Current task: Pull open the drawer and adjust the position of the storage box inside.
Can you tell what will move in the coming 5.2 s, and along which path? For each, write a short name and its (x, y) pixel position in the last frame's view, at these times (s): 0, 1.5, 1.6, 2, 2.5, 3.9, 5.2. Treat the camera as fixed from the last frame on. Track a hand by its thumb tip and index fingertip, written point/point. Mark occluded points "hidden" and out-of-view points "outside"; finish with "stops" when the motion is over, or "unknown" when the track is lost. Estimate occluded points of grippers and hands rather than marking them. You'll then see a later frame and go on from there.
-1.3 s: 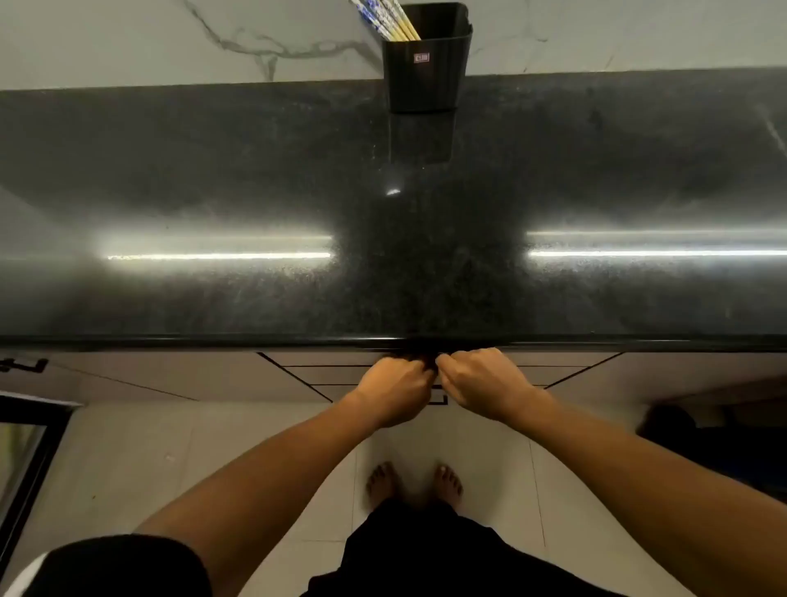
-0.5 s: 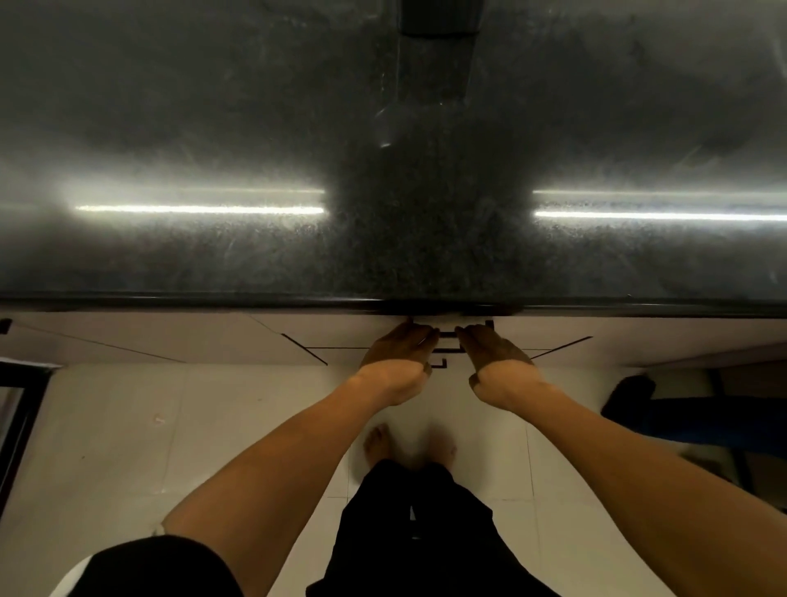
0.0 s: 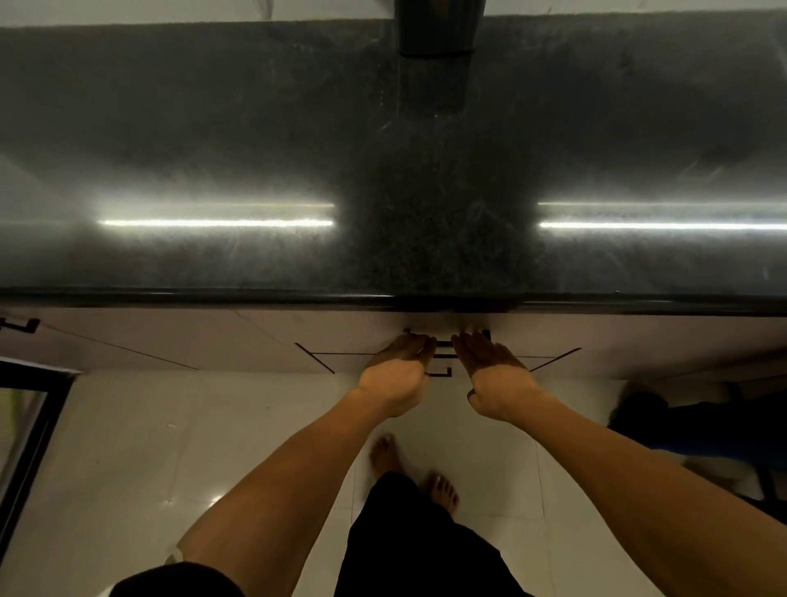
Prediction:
kitchen drawer with white interior: (445, 334) hidden hidden (452, 452) (449, 460) stops
white slotted plastic storage box: hidden (364, 400) (364, 400) (364, 400) (364, 400) (383, 467) (405, 493)
white slotted plastic storage box: hidden (529, 407) (529, 407) (529, 407) (529, 407) (505, 469) (487, 512)

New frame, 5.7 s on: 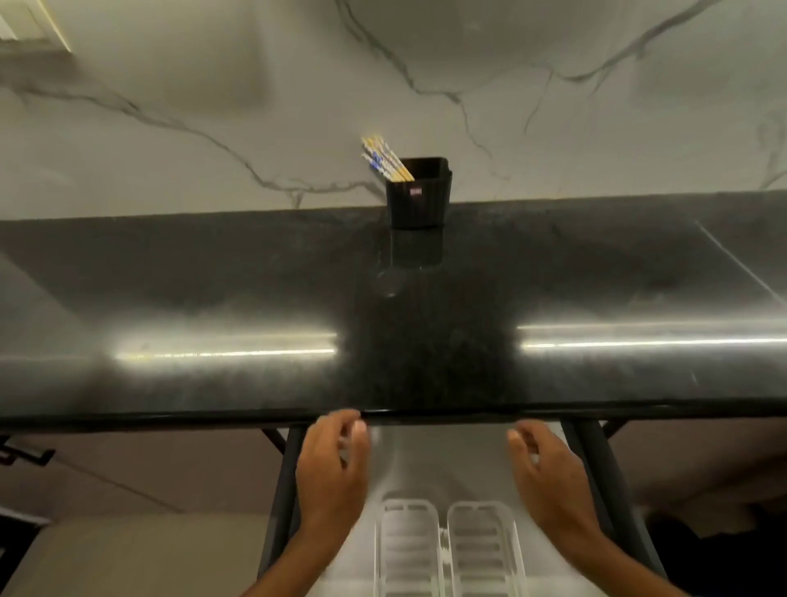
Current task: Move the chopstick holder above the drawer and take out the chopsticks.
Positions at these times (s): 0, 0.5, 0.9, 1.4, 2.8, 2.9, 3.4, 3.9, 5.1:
black plastic chopstick holder: (418, 197) (418, 197) (418, 197) (418, 201) (444, 334) (445, 333) (441, 324) (441, 313) (450, 329)
bunch of blue-patterned wooden chopsticks: hidden hidden hidden (397, 169) (416, 304) (417, 306) (414, 313) hidden (407, 311)
left hand: (358, 423)/(363, 419) (312, 180)/(324, 208) (356, 178)/(352, 192) (379, 164)/(392, 176) (364, 327)/(401, 317) (368, 332)/(404, 320) (365, 335)/(420, 322) (373, 312)/(412, 321) (343, 299)/(388, 336)
right hand: (511, 433)/(508, 435) (499, 175)/(491, 191) (481, 160)/(478, 167) (461, 159)/(452, 172) (521, 316)/(491, 312) (523, 322)/(495, 313) (525, 319)/(497, 305) (517, 334)/(495, 329) (402, 306)/(412, 291)

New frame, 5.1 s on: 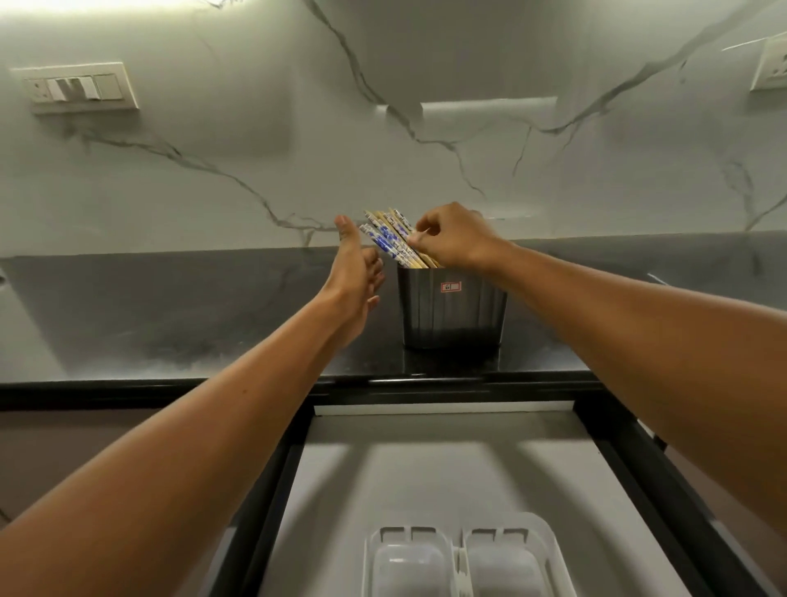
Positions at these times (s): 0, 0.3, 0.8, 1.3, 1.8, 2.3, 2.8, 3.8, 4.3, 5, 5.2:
bunch of blue-patterned wooden chopsticks: (408, 250) (401, 240) (422, 235) (413, 244) (457, 167) (408, 212) (326, 252) (402, 199) (423, 254) (367, 278) (359, 222)
left hand: (343, 213)/(388, 260) (342, 214)/(394, 238) (342, 213)/(379, 243) (345, 230)/(381, 262) (356, 210)/(379, 233) (410, 224)/(432, 234) (335, 260)/(352, 262) (405, 216)/(424, 218) (425, 247)/(449, 260) (384, 254)/(402, 291) (308, 211)/(343, 248)
right hand: (403, 234)/(413, 233) (390, 259)/(399, 254) (409, 237)/(414, 235) (407, 258)/(415, 243) (443, 147)/(443, 150) (396, 144)/(391, 169) (383, 244)/(404, 239) (420, 101)/(415, 117) (428, 180)/(425, 196) (405, 264)/(390, 251) (365, 246)/(365, 244)

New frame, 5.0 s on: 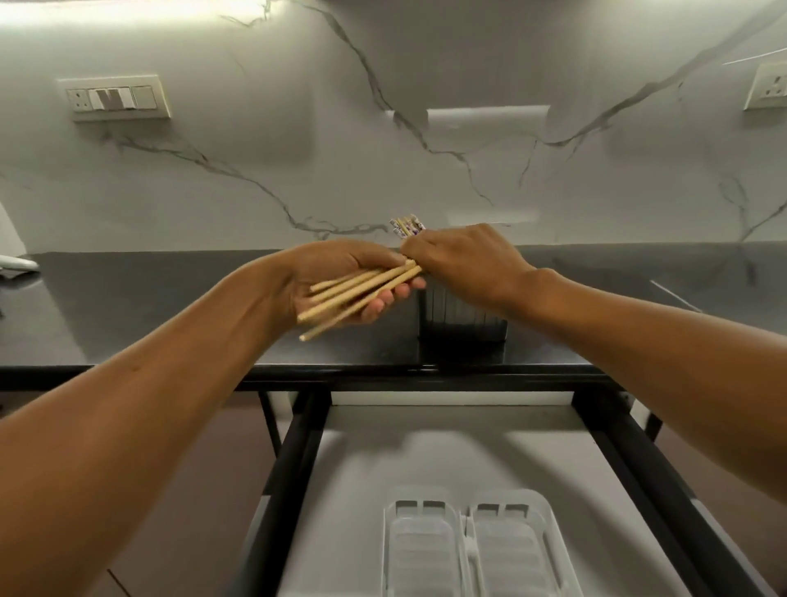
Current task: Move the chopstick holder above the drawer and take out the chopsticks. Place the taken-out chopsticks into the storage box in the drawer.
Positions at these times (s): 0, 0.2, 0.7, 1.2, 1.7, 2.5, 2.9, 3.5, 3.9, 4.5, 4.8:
bunch of blue-patterned wooden chopsticks: (393, 278) (387, 229) (401, 267) (403, 272) (402, 274) (505, 439) (517, 583) outside outside outside outside
left hand: (410, 258)/(425, 290) (343, 220)/(373, 252) (398, 261)/(393, 244) (401, 273)/(398, 257) (405, 271)/(400, 263) (523, 448)/(518, 458) outside outside outside (483, 352)/(493, 363) (444, 244)/(458, 246)
right hand: (425, 266)/(412, 255) (391, 251)/(390, 249) (384, 289)/(374, 296) (390, 305)/(377, 314) (385, 310)/(374, 314) (499, 497)/(483, 507) outside outside outside (507, 363)/(499, 370) (508, 250)/(500, 254)

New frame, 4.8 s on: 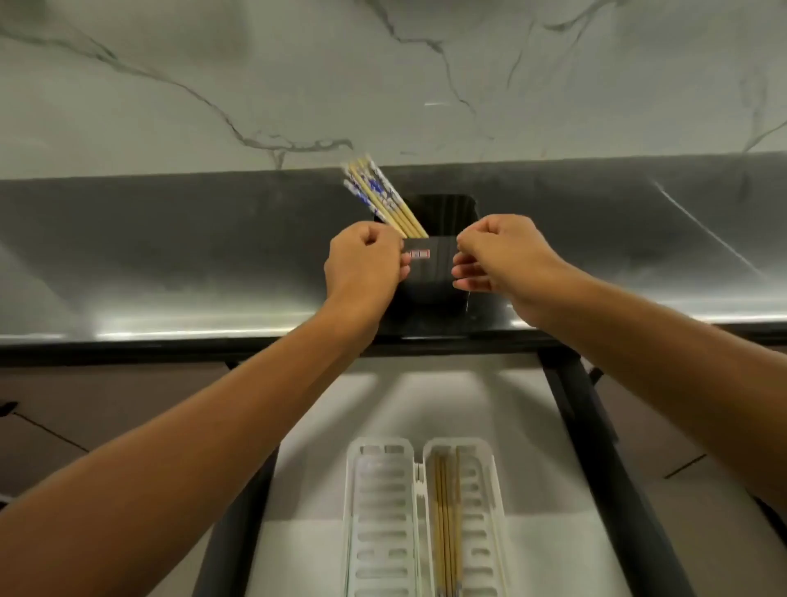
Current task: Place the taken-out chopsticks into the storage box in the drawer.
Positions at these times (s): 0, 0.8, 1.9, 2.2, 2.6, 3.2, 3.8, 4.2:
bunch of blue-patterned wooden chopsticks: (393, 209) (393, 209) (410, 211) (417, 205) (436, 137) (471, 168) (441, 184) (409, 115)
left hand: (393, 233)/(408, 237) (344, 188)/(361, 190) (357, 194)/(382, 196) (351, 200)/(367, 201) (390, 145)/(371, 131) (482, 204)/(495, 217) (454, 217)/(469, 224) (435, 149)/(457, 147)
right hand: (463, 241)/(454, 245) (405, 201)/(406, 197) (406, 228)/(408, 220) (414, 215)/(420, 212) (425, 129)/(428, 134) (460, 126)/(456, 141) outside (484, 171)/(483, 165)

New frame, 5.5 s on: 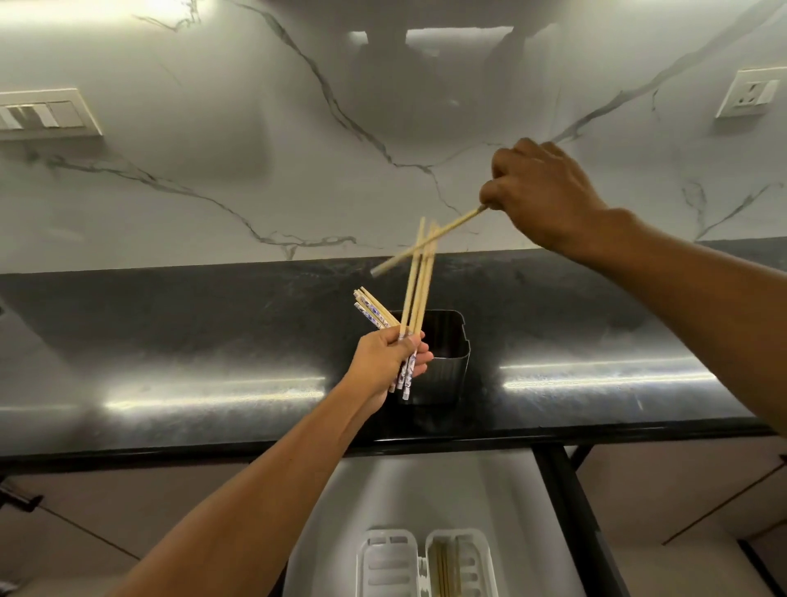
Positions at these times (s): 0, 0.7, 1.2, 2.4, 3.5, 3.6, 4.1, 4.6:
bunch of blue-patterned wooden chopsticks: (414, 310) (452, 289) (508, 300) (540, 349) outside outside outside outside
left hand: (416, 337)/(424, 338) (451, 315)/(461, 314) (489, 332)/(496, 331) (525, 387)/(525, 383) outside outside outside (365, 483)/(362, 494)
right hand: (490, 205)/(484, 192) (455, 323)/(456, 335) (490, 280)/(488, 280) (524, 342)/(513, 346) outside outside outside (398, 424)/(393, 418)

